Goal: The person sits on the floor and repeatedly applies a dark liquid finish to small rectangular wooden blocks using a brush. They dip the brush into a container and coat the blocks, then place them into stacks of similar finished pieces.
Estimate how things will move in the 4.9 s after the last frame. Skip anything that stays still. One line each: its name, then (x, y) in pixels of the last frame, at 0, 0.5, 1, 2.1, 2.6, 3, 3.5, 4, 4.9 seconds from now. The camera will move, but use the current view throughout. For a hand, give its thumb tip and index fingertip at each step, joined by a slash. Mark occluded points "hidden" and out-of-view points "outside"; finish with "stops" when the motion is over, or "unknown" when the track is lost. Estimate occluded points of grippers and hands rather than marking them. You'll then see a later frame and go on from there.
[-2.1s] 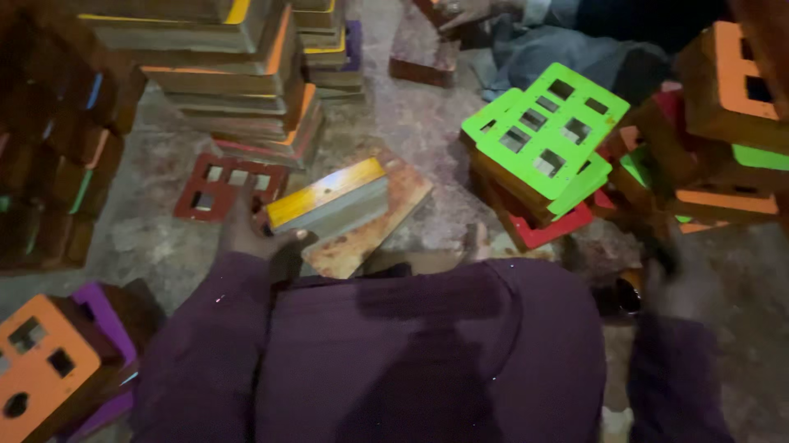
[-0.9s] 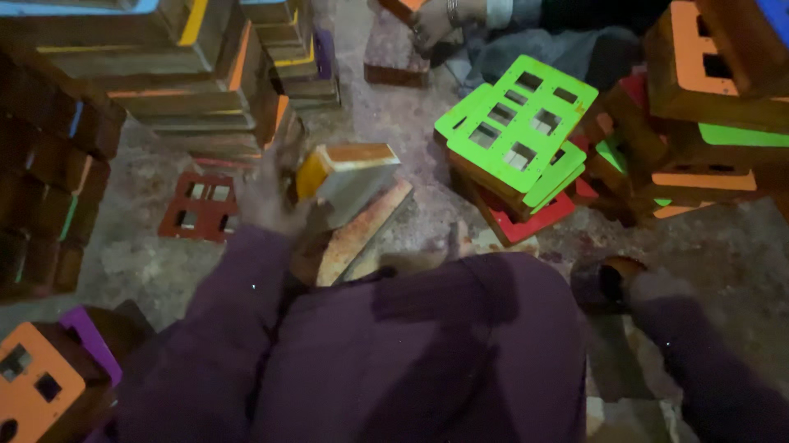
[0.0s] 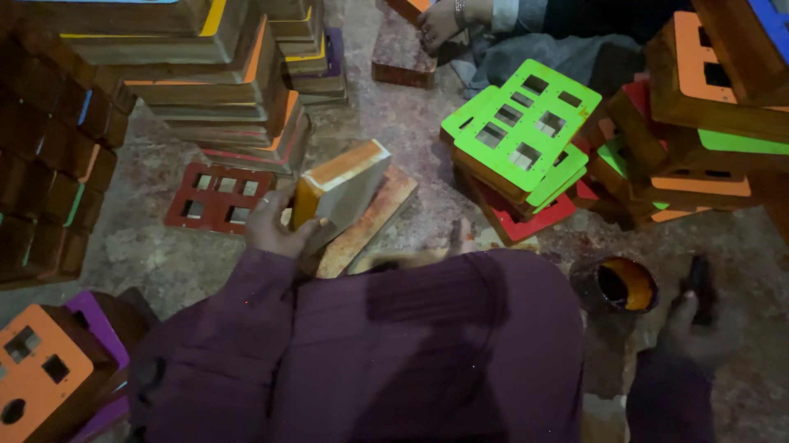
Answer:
orange-faced wooden box: (341, 193) (372, 196) (382, 194) (385, 195) (373, 191) (327, 197) (340, 185) (353, 199) (361, 193)
dark stained brush: (700, 285) (695, 261) (383, 194) (391, 189) (446, 180) (431, 186) (418, 177) (391, 189) (342, 198)
left hand: (321, 222)/(297, 190) (349, 222)/(328, 173) (372, 219)/(339, 157) (368, 219)/(343, 157) (345, 222)/(318, 164) (305, 223)/(255, 153) (340, 188)/(322, 166) (337, 225)/(315, 191) (332, 226)/(307, 194)
right hand: (687, 303)/(698, 306) (696, 267)/(708, 256) (406, 214)/(393, 188) (421, 215)/(396, 181) (446, 184)/(441, 167) (435, 188)/(434, 170) (425, 187)/(421, 170) (392, 205)/(374, 178) (378, 221)/(358, 192)

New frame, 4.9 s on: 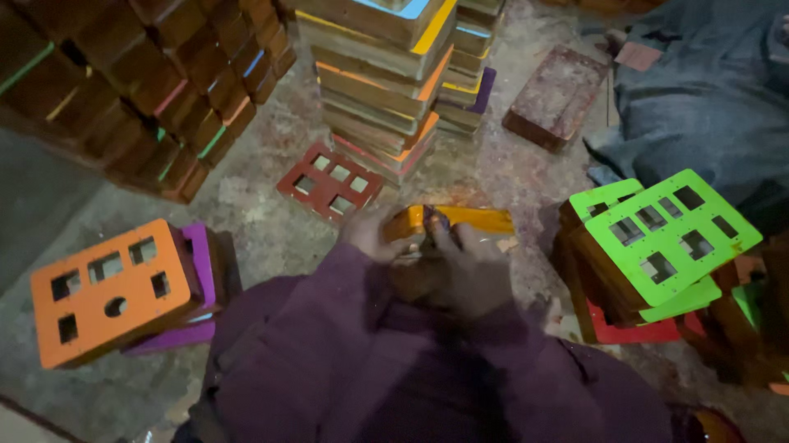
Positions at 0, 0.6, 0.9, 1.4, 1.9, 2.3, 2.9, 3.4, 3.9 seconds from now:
orange-faced wooden box: (454, 226) (419, 225) (398, 216) (453, 226) (455, 221) (445, 230) (442, 216) (133, 241) (93, 283)
dark stained brush: (433, 224) (476, 239) (467, 219) (473, 217) (512, 222) (496, 228) (506, 235) (525, 210) (518, 229)
left hand: (411, 245)/(401, 206) (379, 237)/(367, 178) (436, 224)/(462, 170) (420, 241)/(398, 180) (422, 240)/(398, 180) (407, 243)/(404, 181) (400, 228)/(396, 192) (182, 269)/(162, 243) (305, 229)/(307, 193)
right hand: (458, 259)/(450, 224) (481, 234)/(478, 218) (470, 239)/(464, 210) (461, 243)/(470, 213) (504, 242)/(504, 209) (479, 262)/(487, 221) (508, 248)/(505, 223) (529, 220)/(528, 206) (518, 235)/(517, 216)

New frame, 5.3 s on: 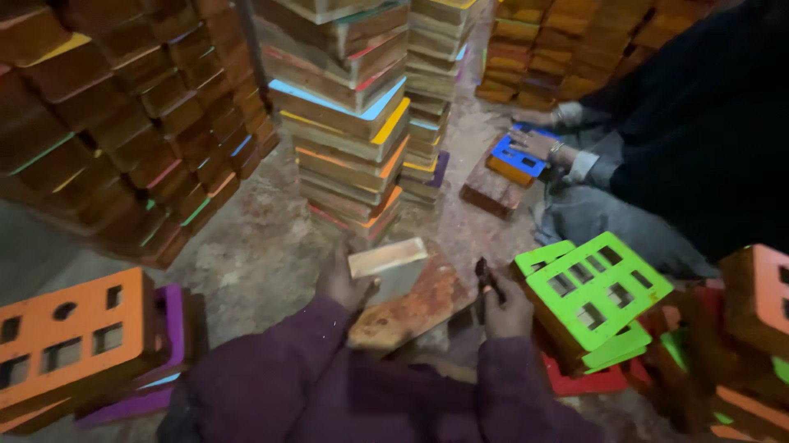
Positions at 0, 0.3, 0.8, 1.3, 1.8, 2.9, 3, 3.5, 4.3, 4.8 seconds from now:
dark red-faced wooden box: (390, 271) (403, 260) (436, 284) (430, 284) (424, 282) (390, 270) (399, 277) (390, 283) (377, 266) (370, 268)
dark stained brush: (485, 283) (491, 278) (413, 299) (481, 290) (480, 290) (460, 284) (418, 278) (441, 282) outside outside
left hand: (374, 275)/(349, 234) (377, 276)/(356, 248) (399, 303)/(394, 271) (392, 305)/(384, 268) (392, 301)/(379, 268) (370, 296)/(349, 266) (376, 300)/(353, 266) (362, 295)/(351, 268) (356, 278)/(325, 231) (345, 277)/(308, 238)
right hand: (491, 288)/(499, 270) (496, 281)/(499, 262) (421, 336)/(417, 290) (478, 296)/(477, 263) (475, 295)/(474, 264) (463, 289)/(457, 263) (422, 294)/(416, 266) (433, 276)/(437, 277) outside outside

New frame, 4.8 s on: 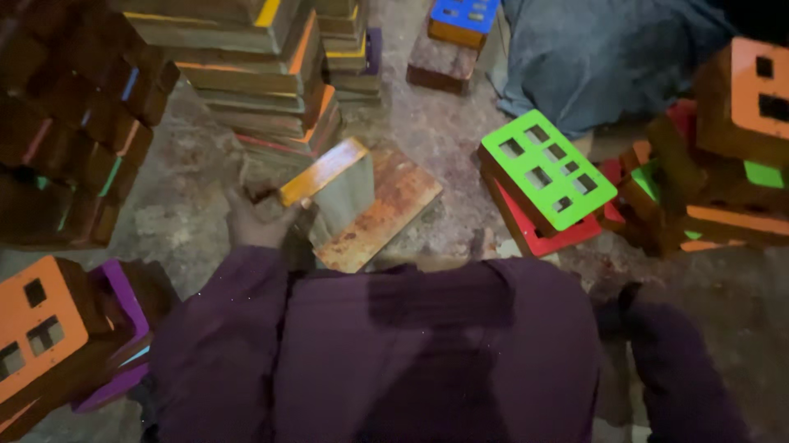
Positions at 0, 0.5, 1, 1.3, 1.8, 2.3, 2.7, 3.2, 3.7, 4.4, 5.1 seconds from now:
dark red-faced wooden box: (328, 187) (346, 173) (381, 160) (373, 180) (374, 184) (405, 184) (396, 186) (403, 184) (403, 191) (353, 198) (384, 182)
dark stained brush: (626, 298) (634, 299) (632, 305) (657, 304) (674, 322) (508, 179) (436, 178) (399, 183) (399, 176) (419, 185) (359, 178)
left hand: (305, 204)/(251, 173) (348, 184)/(320, 113) (366, 169)/(365, 116) (336, 207)/(315, 161) (347, 215)/(334, 180) (368, 208)/(361, 176) (368, 213)/(361, 180) (362, 215)/(359, 183) (364, 210)/(363, 183) (315, 221)/(282, 169) (362, 204)/(341, 169)
right hand: (631, 294)/(642, 286) (638, 302)/(650, 300) (650, 322)/(644, 311) (648, 326)/(654, 300) (669, 310)/(691, 305) (514, 194)/(516, 166) (445, 194)/(431, 169) (424, 215)/(405, 185) (423, 213)/(404, 179) (423, 188)/(414, 177) (386, 211)/(367, 175)

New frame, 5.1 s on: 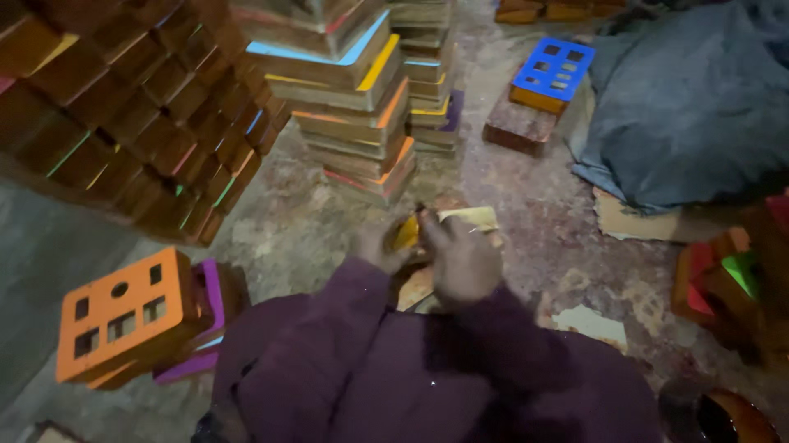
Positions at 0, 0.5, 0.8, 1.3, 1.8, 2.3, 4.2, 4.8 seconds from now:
dark red-faced wooden box: (446, 229) (443, 233) (440, 233) (438, 239) (421, 230) (603, 245) (587, 269) (587, 269)
light blue-faced wooden box: hidden hidden hidden hidden hidden hidden outside (465, 190)
dark stained brush: (423, 221) (432, 238) (516, 225) (522, 247) (503, 226) (520, 190) (520, 230) (598, 224)
left hand: (421, 247)/(407, 211) (430, 259)/(422, 224) (432, 255)/(426, 220) (422, 258)/(412, 226) (401, 247)/(389, 219) (537, 253)/(539, 233) outside (450, 194)/(432, 161)
right hand: (443, 256)/(430, 220) (444, 290)/(444, 243) (519, 238)/(512, 209) (525, 247)/(518, 227) (506, 237)/(500, 216) (523, 210)/(529, 174) (524, 228)/(529, 209) (600, 226)/(609, 212)

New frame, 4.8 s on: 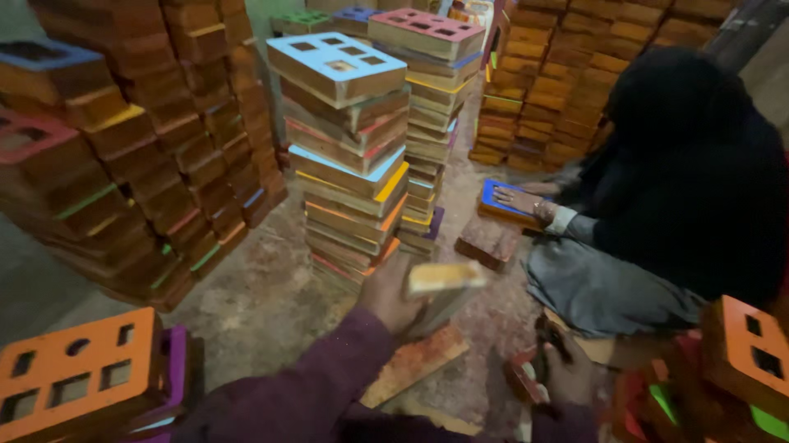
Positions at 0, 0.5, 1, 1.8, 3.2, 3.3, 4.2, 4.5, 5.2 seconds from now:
light blue-faced wooden box: (441, 293) (416, 327) (407, 325) (408, 323) (440, 332) (447, 332) (455, 335) (457, 347) (406, 325)
dark stained brush: (547, 342) outside outside outside (476, 340) (436, 338) (503, 345) (440, 342) (485, 351)
left hand: (427, 295)/(416, 263) (395, 346)/(388, 313) (391, 343)/(385, 313) (382, 347)/(382, 316) (409, 339)/(402, 314) (415, 342)/(407, 314) (423, 354)/(415, 316) (420, 355)/(422, 323) (381, 331)/(377, 285)
right hand: (549, 344)/(556, 332) outside outside outside (480, 360)/(484, 339) (442, 352)/(441, 321) (501, 359)/(503, 328) (453, 373)/(453, 340) (491, 350)/(495, 332)

